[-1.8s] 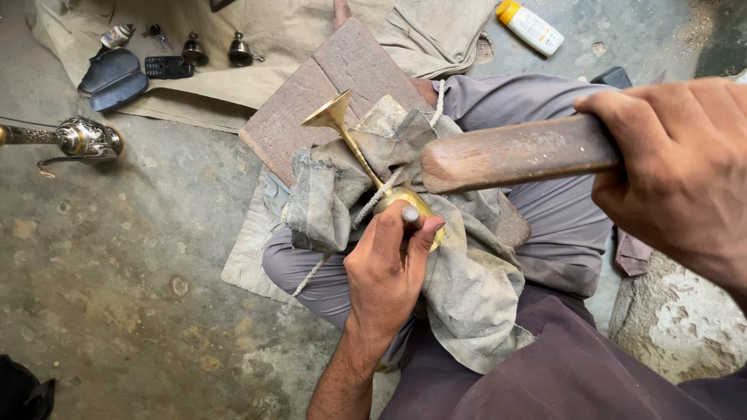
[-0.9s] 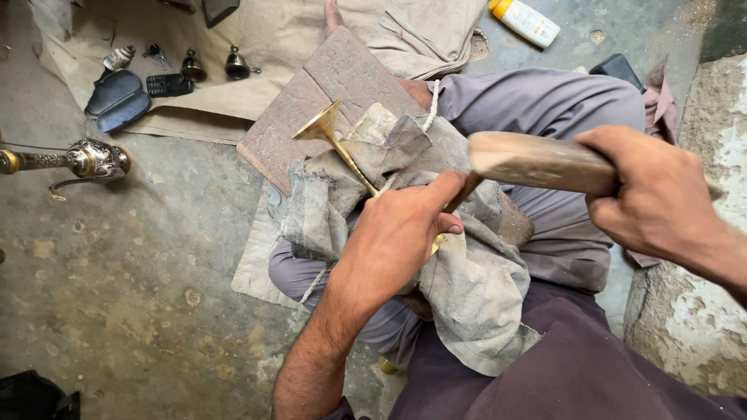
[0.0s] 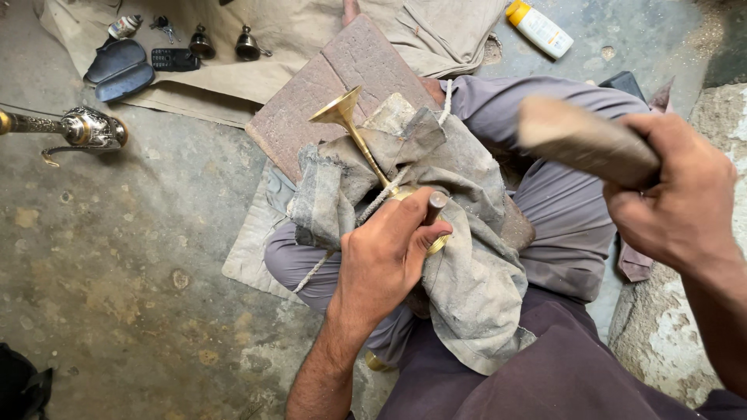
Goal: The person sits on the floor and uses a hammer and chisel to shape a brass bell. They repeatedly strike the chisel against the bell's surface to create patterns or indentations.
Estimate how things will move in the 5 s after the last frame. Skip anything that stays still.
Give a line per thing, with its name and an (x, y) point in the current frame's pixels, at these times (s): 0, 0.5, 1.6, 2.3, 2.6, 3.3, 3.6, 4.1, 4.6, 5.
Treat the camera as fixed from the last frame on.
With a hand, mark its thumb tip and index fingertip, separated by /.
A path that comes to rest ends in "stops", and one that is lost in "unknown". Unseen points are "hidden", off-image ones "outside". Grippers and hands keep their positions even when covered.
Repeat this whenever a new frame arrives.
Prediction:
flat wooden mallet stick: (607, 149) (512, 165) (545, 123) (438, 191) (489, 168) (401, 200) (385, 216) (416, 181) (515, 155) (589, 165)
metal chisel: (432, 211) hidden (427, 217) (368, 242) (341, 255) hidden hidden hidden (385, 248) (462, 199)
long-stemmed brass bell: (388, 186) (388, 186) (388, 186) (384, 191) (368, 178) stops
left hand: (448, 226)/(431, 193) (419, 234)/(400, 216) (432, 228)/(428, 206) (390, 250)/(375, 234) (370, 251)/(345, 237) (385, 238)/(368, 235) (395, 246)/(375, 241) (399, 241)/(377, 229) (423, 236)/(402, 225) (451, 220)/(449, 198)
right hand: (607, 170)/(617, 132) (570, 155)/(535, 107) (596, 149)/(569, 89) (422, 258)/(451, 190) (478, 215)/(495, 170) (412, 184)/(393, 147) (369, 223)/(349, 178) (444, 154)/(411, 125) (582, 149)/(528, 103) (594, 176)/(591, 138)

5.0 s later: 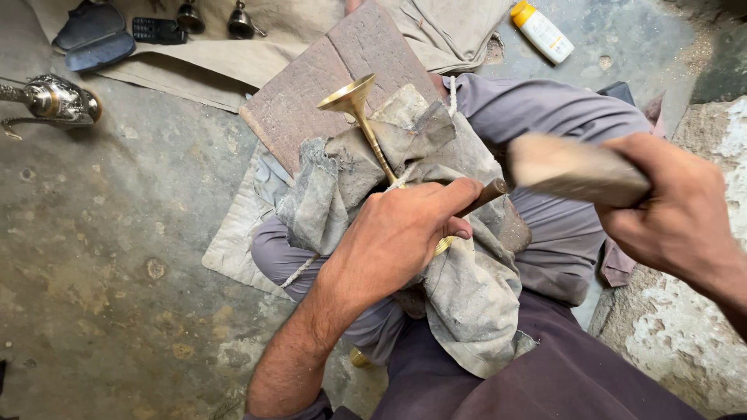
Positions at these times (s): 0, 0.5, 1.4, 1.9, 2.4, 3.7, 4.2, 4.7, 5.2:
flat wooden mallet stick: (595, 175) (643, 158) (587, 201) (591, 159) (508, 159) (582, 207) (630, 199) (667, 166) (620, 169)
metal chisel: (479, 201) (482, 203) (467, 207) (376, 231) (383, 249) (490, 213) (473, 207) (482, 216) (437, 219)
left hand: (465, 221)/(465, 200) (456, 223)/(470, 201) (444, 226)/(458, 199) (410, 233)/(386, 219) (416, 239)/(390, 233) (453, 227)/(482, 209) (447, 229)/(472, 199) (446, 229)/(474, 212) (431, 243)/(438, 214)
right hand: (599, 185)/(599, 149) (587, 199)/(596, 172) (599, 216)/(597, 182) (570, 204)/(598, 157) (563, 164)/(524, 99) (593, 202)/(595, 179) (615, 206)/(641, 183) (598, 194)/(615, 162) (582, 185)/(623, 141)

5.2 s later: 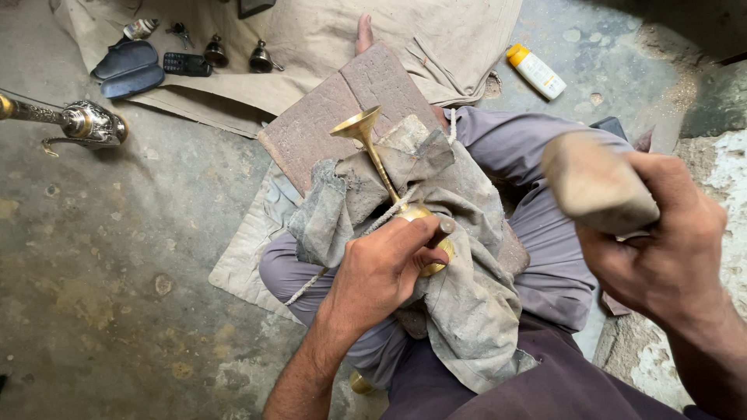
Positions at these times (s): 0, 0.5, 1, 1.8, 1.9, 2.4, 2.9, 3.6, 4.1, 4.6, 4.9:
flat wooden mallet stick: (607, 190) (550, 201) (508, 185) (451, 218) (435, 235) (464, 219) (509, 222) (417, 212) (414, 206) (552, 194) (606, 147)
metal chisel: (440, 233) (368, 237) (369, 249) hidden hidden hidden (360, 265) (279, 337) (277, 355) (384, 231) (468, 194)
white rope: (386, 215) (386, 215) (386, 215) (386, 215) (386, 215) (386, 215) (386, 215) (360, 235) (394, 203) stops
left hand: (434, 256)/(441, 228) (393, 239)/(380, 233) (399, 250)/(381, 238) (408, 263)/(377, 250) (414, 264)/(388, 250) (421, 262)/(403, 247) (392, 262)/(375, 251) (295, 331)/(288, 325) (296, 344)/(282, 342) (403, 240)/(383, 205) (482, 214)/(469, 175)
right hand: (573, 204)/(609, 165) (585, 204)/(566, 152) (555, 179)/(526, 135) (495, 209)/(453, 164) (488, 216)/(441, 165) (510, 193)/(468, 150) (566, 214)/(529, 165) (411, 279)/(430, 214) (413, 270)/(433, 208) (529, 230)/(542, 180) (590, 198)/(606, 144)

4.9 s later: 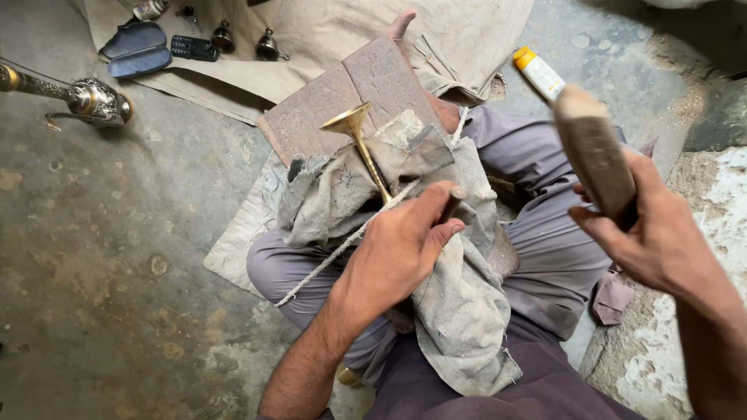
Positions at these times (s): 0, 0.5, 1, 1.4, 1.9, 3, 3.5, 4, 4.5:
flat wooden mallet stick: (601, 163) (604, 122) (575, 154) (595, 127) (573, 153) (540, 162) (493, 147) (495, 141) (492, 173)
metal chisel: (451, 205) (458, 201) (454, 201) (450, 204) (449, 208) (419, 216) (433, 214) (427, 214) (417, 224)
left hand: (463, 226)/(452, 186) (468, 224)/(456, 193) (465, 222)/(457, 184) (461, 224)/(454, 190) (459, 225)/(450, 190) (438, 232)/(428, 206) (448, 232)/(441, 202) (444, 233)/(436, 206) (440, 238)/(435, 224)
right hand: (582, 215)/(603, 160) (603, 180)/(593, 140) (603, 176)/(593, 140) (607, 170)/(587, 124) (599, 169)/(585, 123) (566, 187)/(593, 134) (519, 181)/(530, 144) (517, 187)/(518, 151) (524, 185)/(516, 147)

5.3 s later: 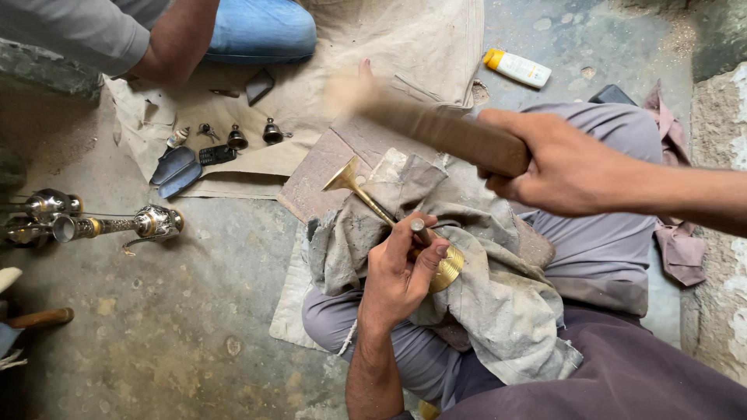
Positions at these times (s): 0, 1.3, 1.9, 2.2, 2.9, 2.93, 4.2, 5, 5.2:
flat wooden mallet stick: (455, 134) (480, 181) (485, 185) (493, 180) (478, 175) (466, 173) (473, 187) (454, 180) (450, 183)
metal chisel: (421, 233) (426, 244) (427, 248) (425, 246) (420, 243) (420, 243) hidden hidden (417, 244)
left hand: (442, 249)/(430, 223) (452, 252)/(441, 230) (455, 256)/(446, 245) (433, 245)/(421, 228) (444, 258)/(439, 241) (444, 258)/(435, 239) (445, 262)/(441, 239) (443, 262)/(438, 246) (437, 257)/(434, 245)
right hand: (501, 179)/(482, 144) (509, 177)/(497, 139) (527, 182)/(502, 154) (538, 181)/(526, 145) (506, 175)/(489, 147) (505, 177)/(489, 145) (503, 180)/(478, 157) (497, 183)/(491, 154) (496, 179)/(482, 148)

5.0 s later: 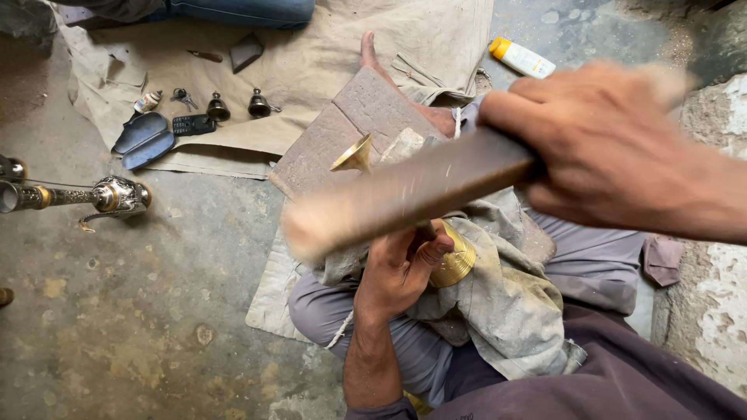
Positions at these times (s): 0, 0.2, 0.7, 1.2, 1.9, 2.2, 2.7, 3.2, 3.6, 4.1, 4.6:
flat wooden mallet stick: (473, 163) (467, 166) (485, 138) (456, 114) (472, 75) (467, 155) (449, 158) (503, 170) (537, 156) (528, 154) (561, 103)
left hand: (449, 248)/(442, 231) (443, 242)/(438, 229) (444, 241)/(427, 208) (437, 239)/(425, 207) (438, 243)/(432, 210) (441, 242)/(435, 213) (439, 248)/(433, 214) (440, 252)/(439, 224) (445, 246)/(432, 236) (443, 246)/(431, 220) (436, 240)/(429, 217)
right hand: (518, 170)/(515, 139) (517, 166)/(507, 132) (534, 170)/(511, 108) (524, 146)/(493, 104) (522, 157)/(492, 112) (507, 161)/(493, 119) (504, 161)/(484, 123) (537, 167)/(512, 145) (592, 156)/(564, 113) (601, 166)/(554, 94) (583, 133)/(550, 82)

